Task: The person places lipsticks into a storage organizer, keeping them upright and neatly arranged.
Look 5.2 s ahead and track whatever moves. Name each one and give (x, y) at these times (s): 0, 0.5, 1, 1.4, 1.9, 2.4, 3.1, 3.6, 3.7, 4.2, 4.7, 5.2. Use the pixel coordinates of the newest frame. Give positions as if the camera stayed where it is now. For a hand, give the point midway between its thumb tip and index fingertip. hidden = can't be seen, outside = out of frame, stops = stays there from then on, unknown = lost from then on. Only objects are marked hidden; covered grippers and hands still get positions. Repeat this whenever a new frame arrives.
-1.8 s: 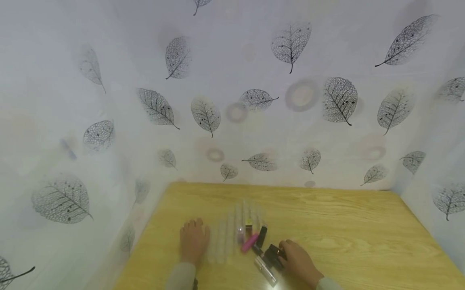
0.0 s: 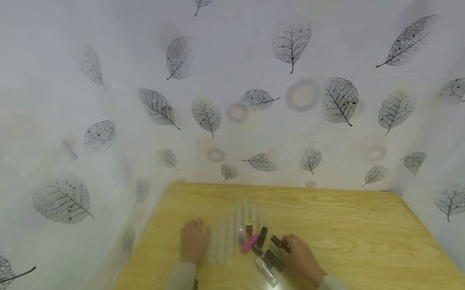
black lipstick with a thin gold band: (280, 244) (277, 232) (277, 230) (277, 229) (276, 231) (275, 234) (272, 237) (271, 238) (271, 239) (266, 240) (268, 240) (268, 237)
left hand: (204, 227) (204, 227) (205, 227) (204, 226) (220, 219) (268, 238) (273, 238) (270, 242) (269, 242) (271, 238) (271, 237) (268, 233)
right hand: (279, 250) (277, 237) (275, 231) (276, 229) (275, 230) (274, 233) (272, 239) (272, 239) (273, 240) (270, 245) stops

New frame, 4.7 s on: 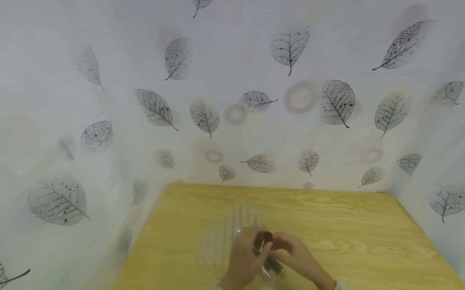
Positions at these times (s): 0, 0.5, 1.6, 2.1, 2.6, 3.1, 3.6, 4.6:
black lipstick with a thin gold band: (267, 241) (266, 238) (266, 237) (243, 226) (237, 209) (238, 215) (238, 219) (239, 220)
left hand: (270, 238) (266, 235) (212, 225) stops
right hand: (268, 248) (266, 246) (264, 243) (241, 228) (236, 211) (236, 213) (237, 215) (261, 225)

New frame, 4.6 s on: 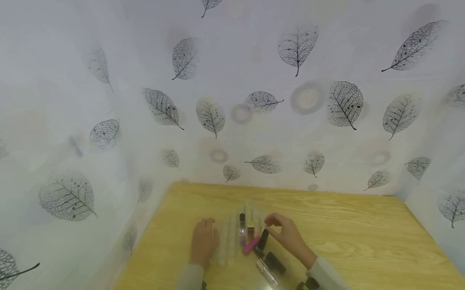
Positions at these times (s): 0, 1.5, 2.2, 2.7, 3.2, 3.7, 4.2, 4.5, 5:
dark lipstick with a clear round end: (275, 263) (275, 263) (274, 258) (275, 255) (278, 244) (279, 235) (283, 233) (284, 233) (279, 235)
left hand: (214, 226) (213, 229) (213, 230) (213, 230) (214, 230) (213, 230) (212, 230) (221, 222) (272, 246)
right hand: (265, 226) (273, 261) (274, 261) (274, 261) (275, 248) (277, 235) (280, 230) (282, 231) (279, 235)

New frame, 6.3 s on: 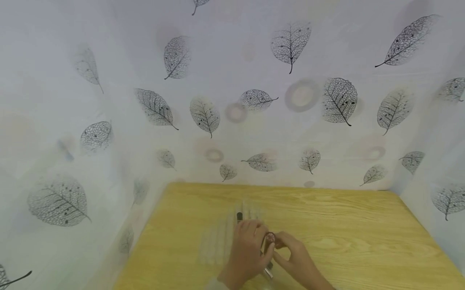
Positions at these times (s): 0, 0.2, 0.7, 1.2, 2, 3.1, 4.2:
dark lipstick with a clear round end: (270, 241) (269, 241) (272, 236) (264, 215) (257, 207) (255, 219) (256, 220)
left hand: (270, 240) (269, 240) (216, 221) (208, 223) stops
right hand: (268, 247) (268, 246) (272, 239) (264, 219) (257, 209) (256, 219) (262, 249)

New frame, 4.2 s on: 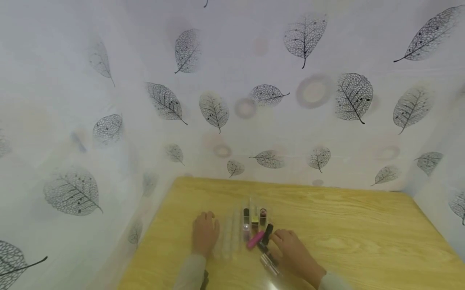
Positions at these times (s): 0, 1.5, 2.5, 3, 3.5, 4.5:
silver lipstick: (271, 268) (267, 267) (268, 268) (266, 269) (266, 273) (271, 243)
right hand: (269, 246) (262, 283) (259, 280) (258, 280) (260, 281) (271, 246)

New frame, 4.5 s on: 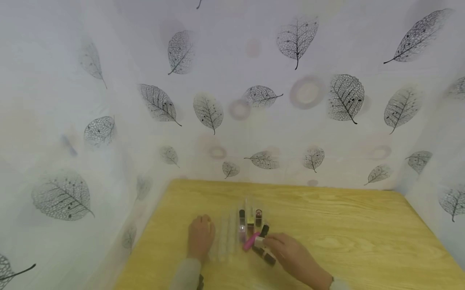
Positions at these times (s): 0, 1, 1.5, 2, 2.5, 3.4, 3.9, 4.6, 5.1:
silver lipstick: (267, 243) (272, 234) (276, 235) (276, 229) (275, 229) (276, 228) (272, 230) (252, 220) (236, 213)
left hand: (211, 224) (251, 224) (267, 234) (272, 240) (274, 241) (215, 223) (203, 223) (202, 224) (204, 227)
right hand: (267, 247) (271, 237) (275, 238) (278, 226) (275, 223) (275, 224) (270, 226) (248, 216) (234, 211)

